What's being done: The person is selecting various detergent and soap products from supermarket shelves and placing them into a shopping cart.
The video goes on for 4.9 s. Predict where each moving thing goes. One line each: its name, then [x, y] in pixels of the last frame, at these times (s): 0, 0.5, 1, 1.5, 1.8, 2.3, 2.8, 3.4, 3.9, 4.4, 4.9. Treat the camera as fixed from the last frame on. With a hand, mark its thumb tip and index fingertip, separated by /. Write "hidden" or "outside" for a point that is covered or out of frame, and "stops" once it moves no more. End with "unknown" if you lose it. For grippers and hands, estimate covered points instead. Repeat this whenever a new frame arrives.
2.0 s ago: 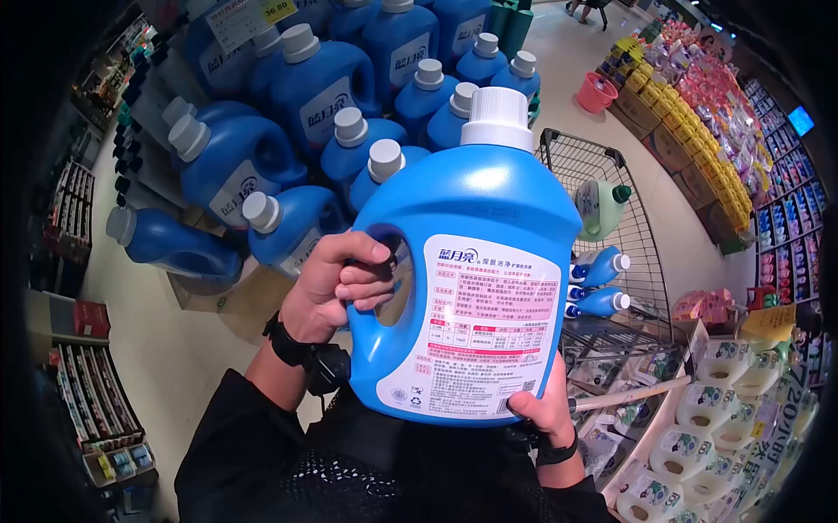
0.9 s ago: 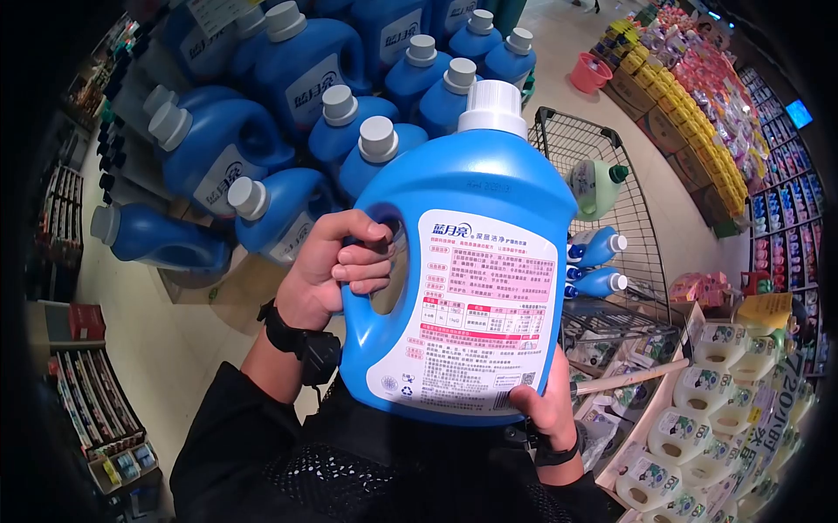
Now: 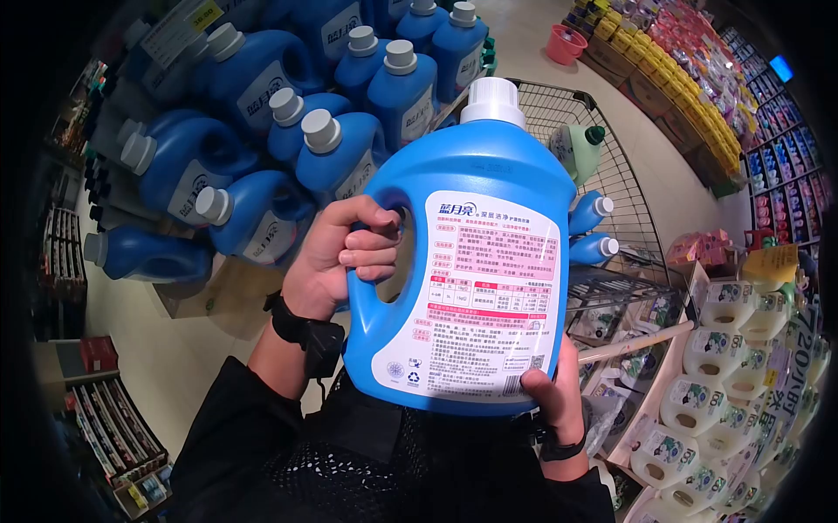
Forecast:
large blue detergent jug with white cap: [463, 259] [525, 263] [592, 168] [611, 149] [581, 172] [552, 202] [537, 198] stops
large blue detergent jug with white cap: [339, 154] [339, 154] [339, 154] [339, 154] [339, 154] [339, 154] [339, 154] [339, 154] [339, 154] [344, 165] [343, 176]
left hand: [382, 213]/[374, 221] [538, 362]/[543, 336] [617, 195]/[607, 183] [593, 145]/[591, 138] [562, 178]/[557, 171] [544, 206]/[532, 198] [541, 200]/[535, 197] [545, 156]/[532, 158] [366, 224]/[359, 235] [349, 190]/[303, 170] [335, 189]/[299, 170]
right hand: [525, 376]/[518, 311] [561, 368]/[583, 298] [703, 161]/[691, 156] [642, 110]/[648, 127] [599, 140]/[609, 151] [566, 179]/[578, 188] [550, 185]/[565, 193] [575, 190]/[584, 193] [635, 264]/[624, 236] [480, 299]/[478, 280] [390, 176]/[394, 161]

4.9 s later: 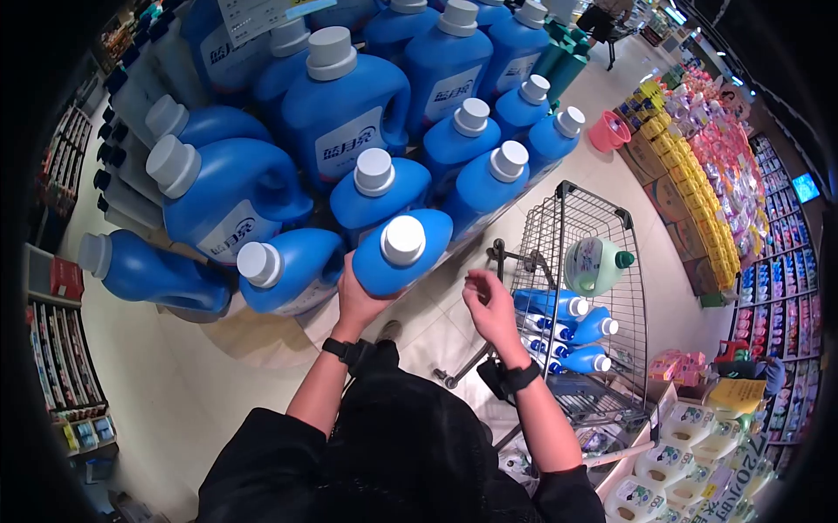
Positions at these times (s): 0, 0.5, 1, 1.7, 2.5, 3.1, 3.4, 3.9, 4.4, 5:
large blue detergent jug with white cap: [401, 254] [403, 278] [426, 306] [504, 366] [525, 383] [536, 345] [525, 343] [523, 343] [511, 368] [516, 379]
left hand: [404, 285]/[368, 247] [388, 298]/[360, 258] [387, 328]/[363, 276] [511, 369]/[499, 354] [548, 369]/[535, 370] [549, 367]/[548, 361] [568, 378]/[559, 381] [550, 405]/[538, 397] [513, 410]/[524, 392] [517, 379]/[502, 379]
right hand: [464, 293]/[469, 275] [421, 240]/[425, 232] [460, 247]/[470, 256] [582, 392]/[584, 396] [595, 419]/[597, 423] [546, 394]/[554, 375] [515, 393]/[530, 365] [539, 402]/[550, 378] [560, 478]/[565, 407] [571, 480]/[572, 422]

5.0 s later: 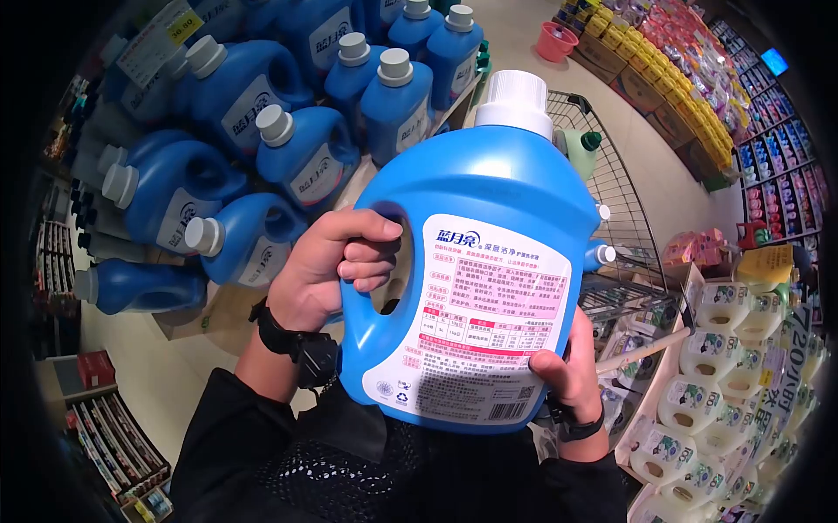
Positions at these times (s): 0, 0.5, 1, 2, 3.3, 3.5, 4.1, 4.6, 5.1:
large blue detergent jug with white cap: [469, 268] [479, 258] [475, 252] [477, 253] [466, 256] [466, 256] [479, 220] [481, 186] [567, 236]
left hand: [391, 226]/[370, 229] [404, 215]/[386, 218] [403, 211]/[388, 215] [407, 212]/[395, 216] [406, 206]/[394, 213] [406, 206]/[393, 212] [425, 212]/[406, 214] [456, 234]/[453, 229] [534, 272]/[524, 262]
right hand: [530, 356]/[525, 284] [531, 346]/[529, 284] [528, 339]/[526, 279] [532, 335]/[528, 277] [546, 276]/[517, 286] [546, 274]/[514, 285] [528, 251]/[501, 243] [555, 226]/[566, 208] [625, 245]/[629, 252]

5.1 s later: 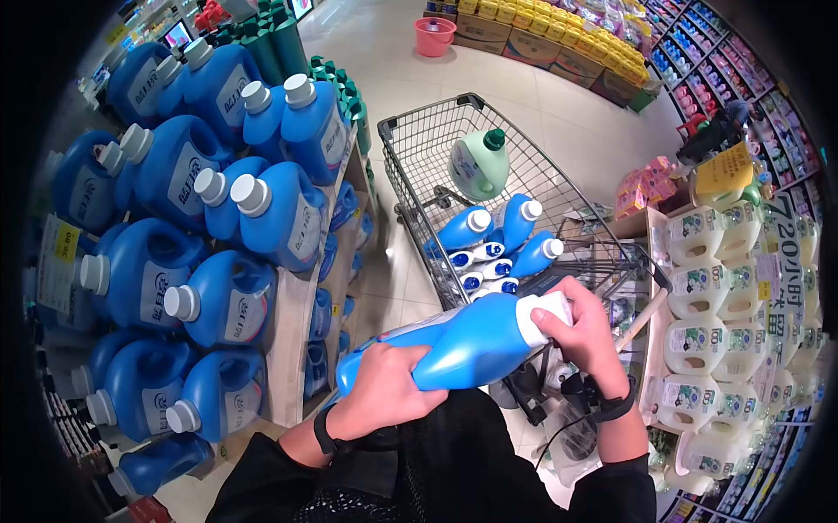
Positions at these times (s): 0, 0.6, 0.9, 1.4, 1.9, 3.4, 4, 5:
large blue detergent jug with white cap: [458, 346] [513, 141] [480, 148] [448, 177] [440, 180] [400, 78] stops
metal wire shopping cart: [508, 233] [508, 233] [508, 233] [508, 233] [508, 233] [513, 235] [501, 201] [488, 127]
left hand: [443, 382]/[432, 372] [494, 179]/[489, 162] [473, 183]/[458, 173] [441, 203]/[432, 187] [437, 203]/[436, 198] [543, 411]/[565, 372] [515, 361]/[543, 324] [492, 216]/[485, 209]
right hand: [538, 309]/[551, 303] [544, 112]/[565, 114] [495, 130]/[513, 125] [456, 181]/[472, 173] [455, 190]/[469, 177] [613, 334]/[612, 337] [594, 296]/[592, 299] [562, 178]/[561, 184]

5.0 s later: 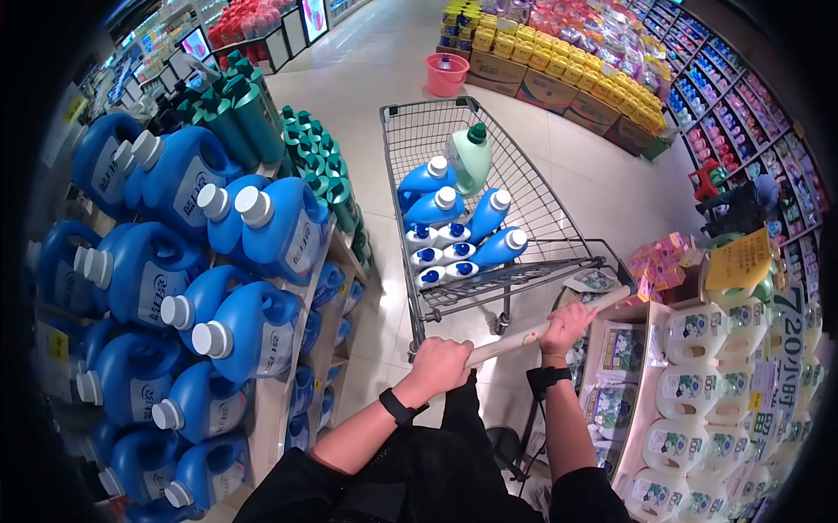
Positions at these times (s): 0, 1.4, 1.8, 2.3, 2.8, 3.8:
metal wire shopping cart: [484, 220] [469, 120] [451, 106] [432, 89] [424, 70] [385, 81]
left hand: [467, 366]/[460, 357] [517, 212]/[500, 219] [505, 190]/[493, 190] [487, 158]/[475, 159] [470, 128]/[462, 132] [273, 132]/[244, 144]
right hand: [555, 316]/[553, 321] [553, 178]/[554, 182] [542, 155]/[542, 160] [520, 127]/[521, 131] [497, 100]/[497, 104] [470, 75]/[471, 79]

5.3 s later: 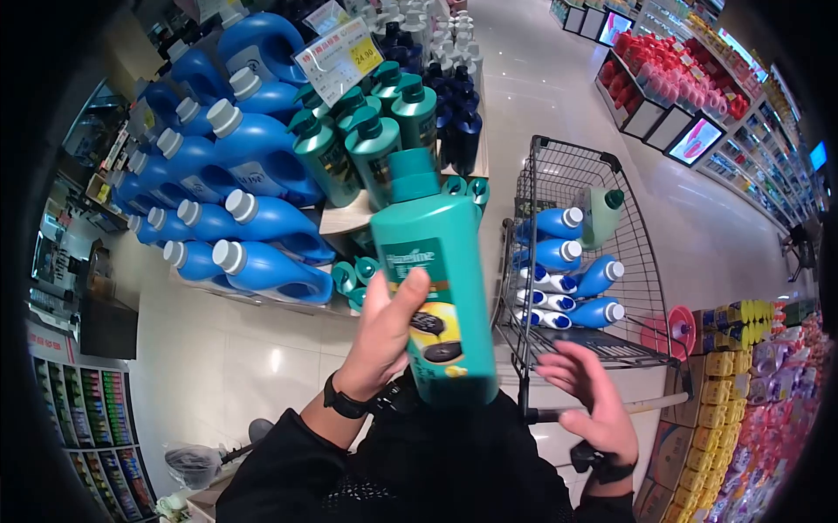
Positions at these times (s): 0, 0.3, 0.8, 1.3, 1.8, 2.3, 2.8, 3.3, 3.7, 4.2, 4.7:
green Hazeline shampoo pump bottle: [435, 285] [514, 313] [509, 323] [508, 325] [507, 327] [505, 319] [497, 311] [490, 316] [497, 317] stops
left hand: [418, 266]/[441, 252] [496, 278]/[521, 272] [497, 338]/[507, 281] [511, 343]/[510, 284] [484, 299]/[509, 283] [495, 294]/[514, 287] [507, 329]/[515, 286] [481, 343]/[503, 295] unknown
right hand: [554, 419]/[561, 343] [506, 410]/[496, 341] [519, 406]/[493, 345] [509, 412]/[491, 356] [512, 408]/[489, 357] [556, 353]/[506, 341] [499, 403]/[495, 339] [492, 413]/[477, 370] [498, 415]/[485, 367] stops

